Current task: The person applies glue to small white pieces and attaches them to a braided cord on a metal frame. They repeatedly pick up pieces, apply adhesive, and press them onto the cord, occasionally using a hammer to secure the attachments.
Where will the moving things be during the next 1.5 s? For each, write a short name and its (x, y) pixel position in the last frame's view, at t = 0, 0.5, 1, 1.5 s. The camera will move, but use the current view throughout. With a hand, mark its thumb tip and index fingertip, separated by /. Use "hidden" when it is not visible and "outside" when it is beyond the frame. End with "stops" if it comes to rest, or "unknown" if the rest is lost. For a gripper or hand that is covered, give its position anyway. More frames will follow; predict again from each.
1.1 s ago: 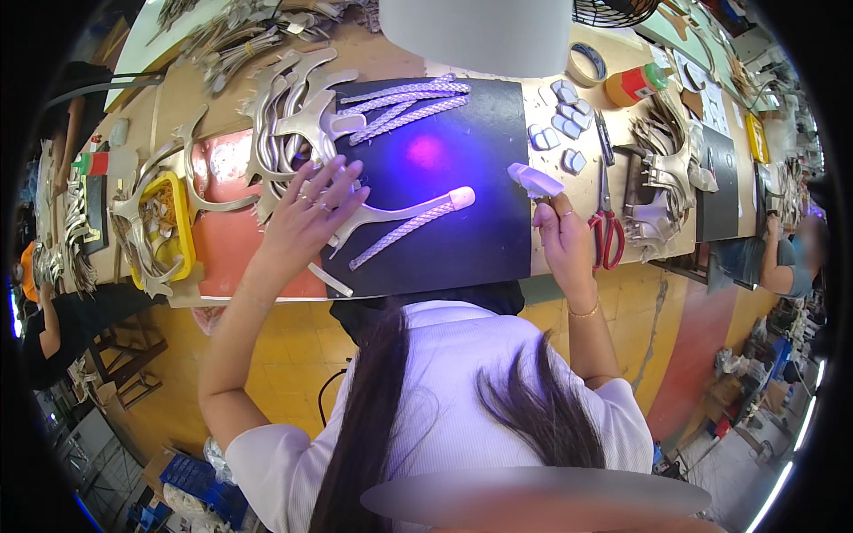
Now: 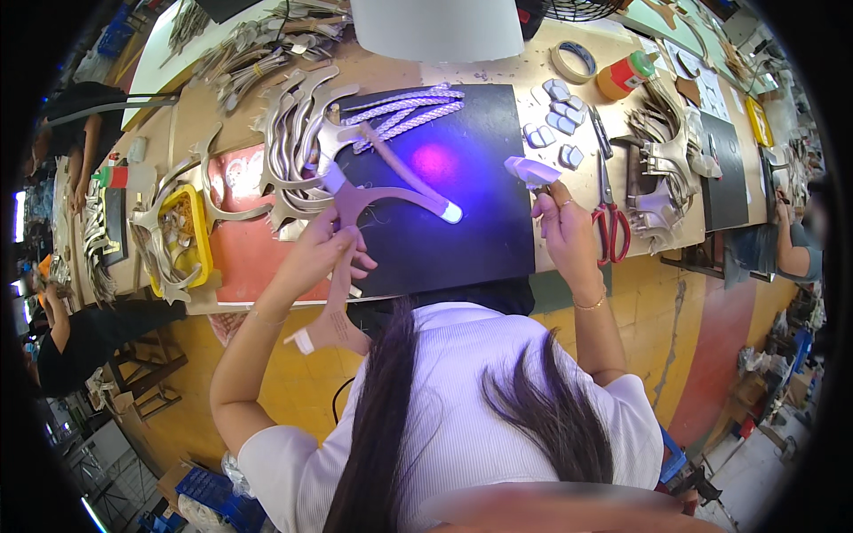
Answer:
beige sandal upper with braided cord: (352, 200) (362, 189) stops
small hammer: (536, 175) (469, 211) (470, 196) (457, 209)
left hand: (352, 221)/(358, 206) (358, 217)/(361, 178) (360, 209)/(366, 176) (363, 211)/(369, 177)
right hand: (537, 198)/(533, 175) (486, 230)/(472, 191) (484, 221)/(473, 179) (481, 227)/(461, 187)

